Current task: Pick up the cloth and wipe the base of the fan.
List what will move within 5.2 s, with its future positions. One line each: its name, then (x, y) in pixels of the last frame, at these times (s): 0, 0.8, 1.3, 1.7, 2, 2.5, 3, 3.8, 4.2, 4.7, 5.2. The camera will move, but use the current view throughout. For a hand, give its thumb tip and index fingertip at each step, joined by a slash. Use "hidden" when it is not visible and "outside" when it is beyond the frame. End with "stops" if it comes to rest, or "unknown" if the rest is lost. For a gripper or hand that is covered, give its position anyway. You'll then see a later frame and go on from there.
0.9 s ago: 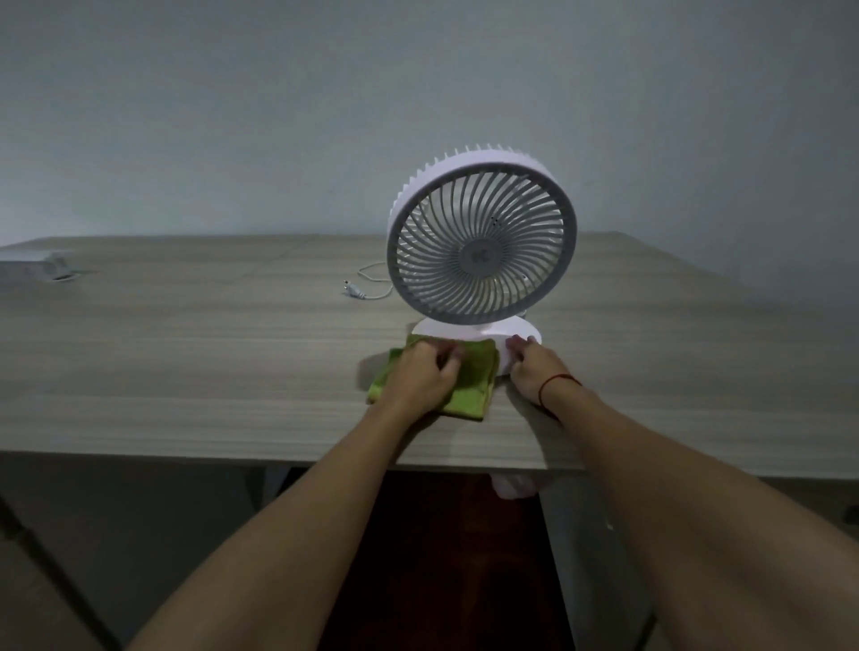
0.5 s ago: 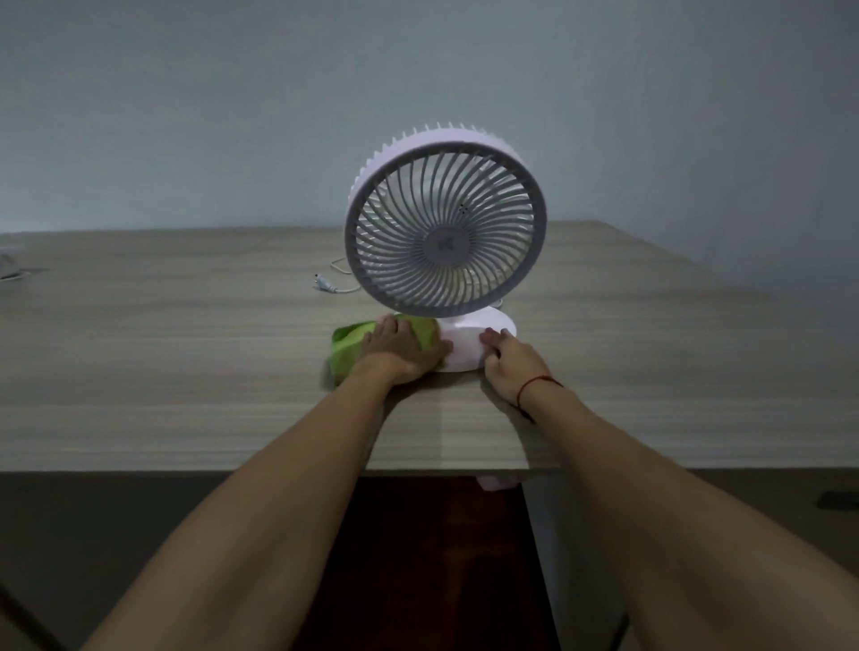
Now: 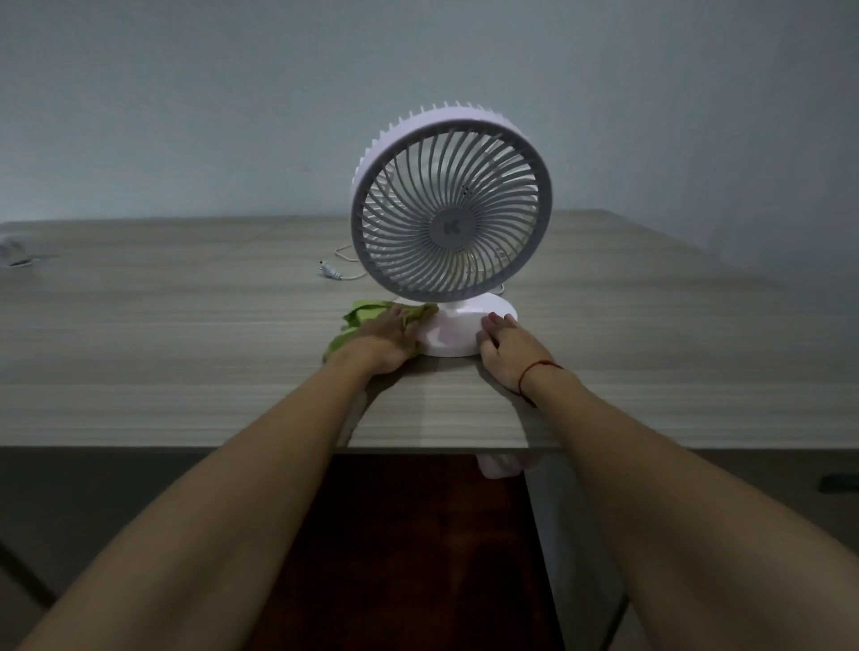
green cloth: (376, 328) (412, 335) (421, 333) (375, 330) (420, 334) (419, 332) (378, 327) (443, 338) (469, 334) (451, 323) (501, 315)
left hand: (418, 324)/(426, 305) (455, 339)/(464, 327) (465, 336)/(474, 329) (419, 318)/(419, 303) (459, 330)/(465, 322) (458, 327)/(462, 325) (419, 310)/(416, 301) (397, 318)/(396, 312) (404, 310)/(400, 329) (408, 319)/(408, 323) (413, 314)/(409, 319)
right hand: (481, 333)/(485, 319) (472, 342)/(487, 313) (477, 342)/(485, 314) (468, 339)/(487, 315) (470, 342)/(482, 317) (469, 341)/(481, 316) (468, 339)/(487, 317) (433, 323)/(443, 321) (461, 324)/(468, 314) (422, 322)/(440, 311) (476, 308)/(487, 308)

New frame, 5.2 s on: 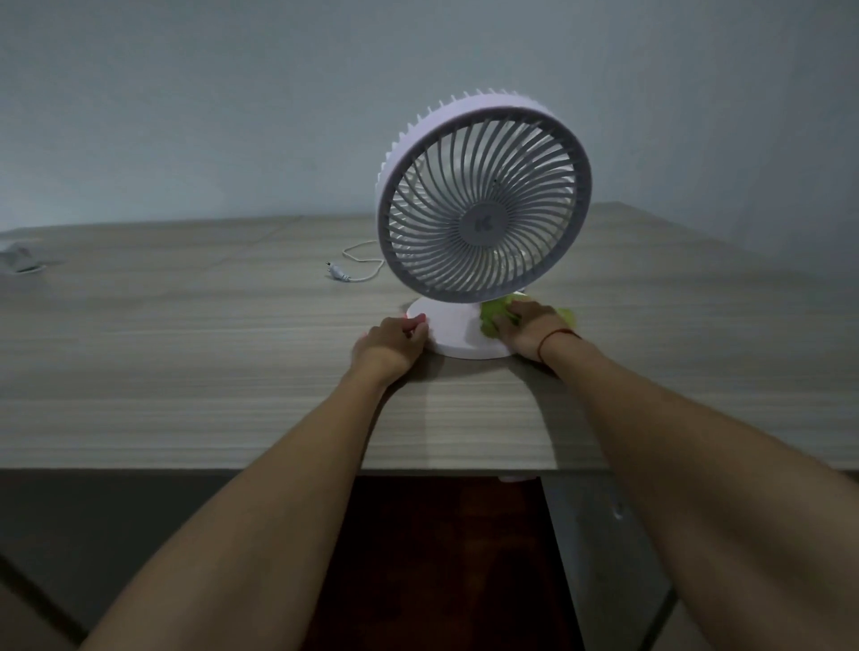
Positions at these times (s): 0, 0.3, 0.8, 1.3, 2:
green cloth: (519, 318) (469, 338) (472, 376) (451, 335) (278, 378)
left hand: (425, 319)/(421, 323) (418, 324)/(419, 325) (417, 322)/(401, 360) (417, 318)/(412, 322) (259, 316)/(223, 293)
right hand: (493, 312)/(504, 311) (442, 333)/(450, 326) (500, 319)/(502, 338) (479, 304)/(482, 298) (315, 326)/(341, 311)

